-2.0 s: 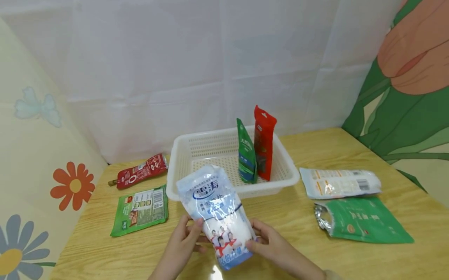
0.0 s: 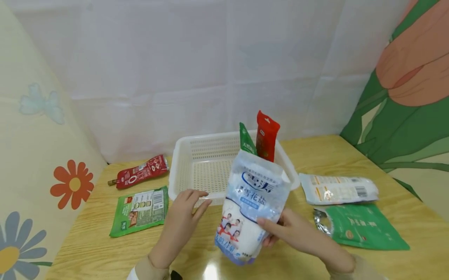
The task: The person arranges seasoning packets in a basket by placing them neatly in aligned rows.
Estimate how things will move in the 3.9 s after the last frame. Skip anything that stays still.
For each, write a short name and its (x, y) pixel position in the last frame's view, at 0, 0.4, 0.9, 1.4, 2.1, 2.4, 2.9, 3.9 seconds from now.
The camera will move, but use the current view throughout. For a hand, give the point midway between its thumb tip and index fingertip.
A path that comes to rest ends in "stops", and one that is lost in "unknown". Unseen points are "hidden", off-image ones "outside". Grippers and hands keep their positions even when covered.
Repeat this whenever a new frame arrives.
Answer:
white and blue salt pouch with people pictured: (251, 207) (256, 173) (243, 151) (229, 157) (233, 163) stops
right hand: (265, 215) (266, 186) (253, 164) (245, 168) (248, 171) stops

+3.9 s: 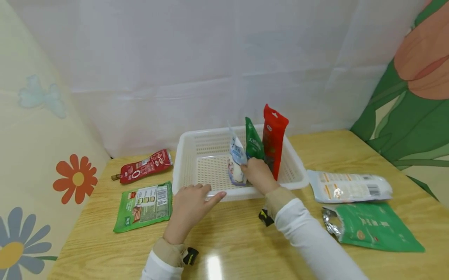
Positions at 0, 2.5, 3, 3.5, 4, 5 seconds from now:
light blue salt pouch with orange band: (350, 187) hidden (344, 186) (344, 185) (344, 185) (342, 180)

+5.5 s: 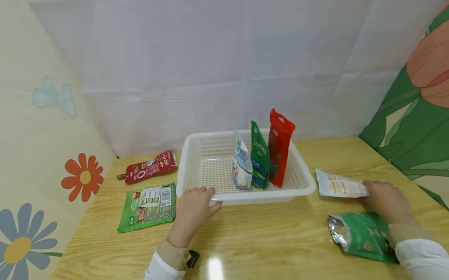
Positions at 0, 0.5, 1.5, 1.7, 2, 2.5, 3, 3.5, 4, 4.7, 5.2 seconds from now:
right hand: (374, 192) (376, 192) (379, 189) (379, 190) (380, 190) (381, 190) (384, 190) (386, 189) stops

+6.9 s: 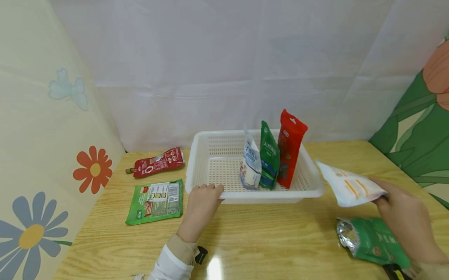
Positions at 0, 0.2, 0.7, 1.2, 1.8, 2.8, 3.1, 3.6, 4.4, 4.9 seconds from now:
light blue salt pouch with orange band: (354, 188) (353, 189) (350, 188) (345, 190) (341, 193) (333, 192) (334, 190) (333, 184) (334, 182) (330, 184)
right hand: (383, 190) (382, 189) (381, 185) (378, 185) (374, 186) (356, 187) (354, 189) (353, 192) (344, 191) (336, 192)

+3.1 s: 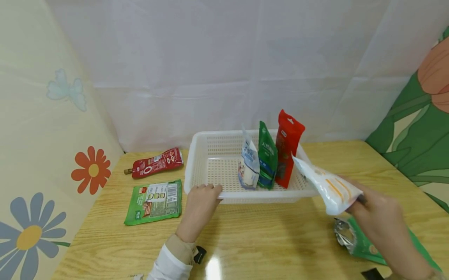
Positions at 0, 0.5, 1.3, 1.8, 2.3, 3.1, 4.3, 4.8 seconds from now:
light blue salt pouch with orange band: (331, 189) (330, 183) (332, 182) (327, 183) (322, 187) (314, 186) (302, 191) (301, 188)
left hand: (230, 195) (230, 196) (230, 196) (233, 201) (238, 199) (267, 196) (287, 213) (282, 209)
right hand: (350, 188) (350, 191) (341, 190) (333, 191) (328, 194) (319, 194) (307, 198) (317, 183)

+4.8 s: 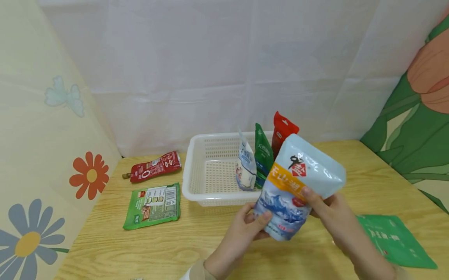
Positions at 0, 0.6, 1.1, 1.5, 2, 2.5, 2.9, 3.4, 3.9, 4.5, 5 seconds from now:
light blue salt pouch with orange band: (297, 187) (298, 186) (296, 184) (293, 181) (278, 169) (249, 156) (230, 155) (229, 159) stops
left hand: (279, 209) (272, 201) (265, 195) (264, 194) (234, 188) (226, 201) stops
right hand: (312, 183) (317, 178) (311, 179) (302, 180) (289, 169) (263, 158) (246, 159) (240, 161) (243, 161) (242, 170) (244, 176)

